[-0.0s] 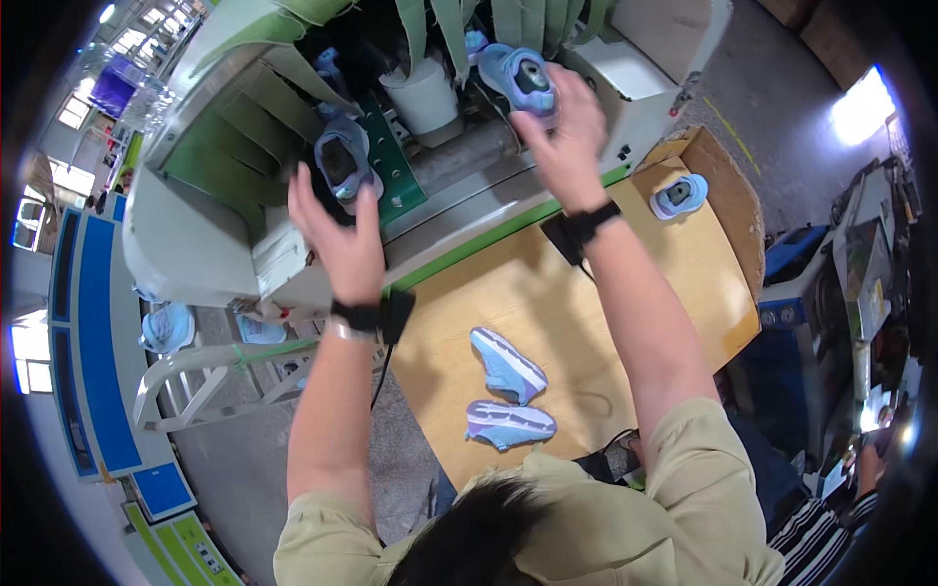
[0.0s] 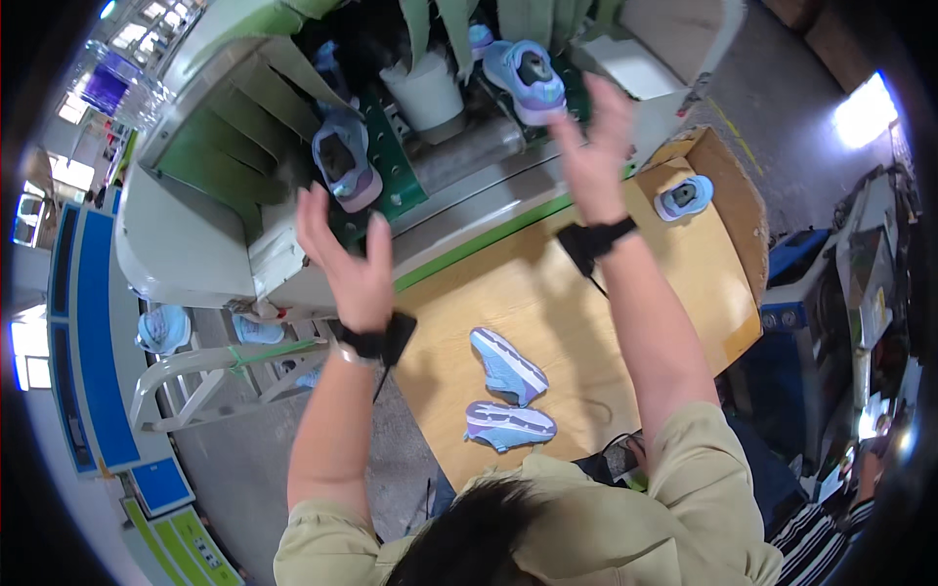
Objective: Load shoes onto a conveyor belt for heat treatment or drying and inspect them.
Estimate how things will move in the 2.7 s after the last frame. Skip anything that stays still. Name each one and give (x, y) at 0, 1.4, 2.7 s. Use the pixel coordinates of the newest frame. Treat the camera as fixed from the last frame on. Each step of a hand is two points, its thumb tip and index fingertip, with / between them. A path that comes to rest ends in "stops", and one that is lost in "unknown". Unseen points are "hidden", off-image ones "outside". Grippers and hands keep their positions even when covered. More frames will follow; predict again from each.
light blue sneaker: (683, 198) (567, 334) (567, 337)
light blue sneaker: (507, 366) (530, 354) (527, 355)
light blue sneaker: (510, 425) (510, 425) (458, 416)
left hand: (376, 225)/(323, 192) (550, 375)/(505, 329) (438, 427)/(458, 416)
right hand: (557, 120)/(598, 82) (566, 377)/(583, 331) (566, 381)/(583, 334)

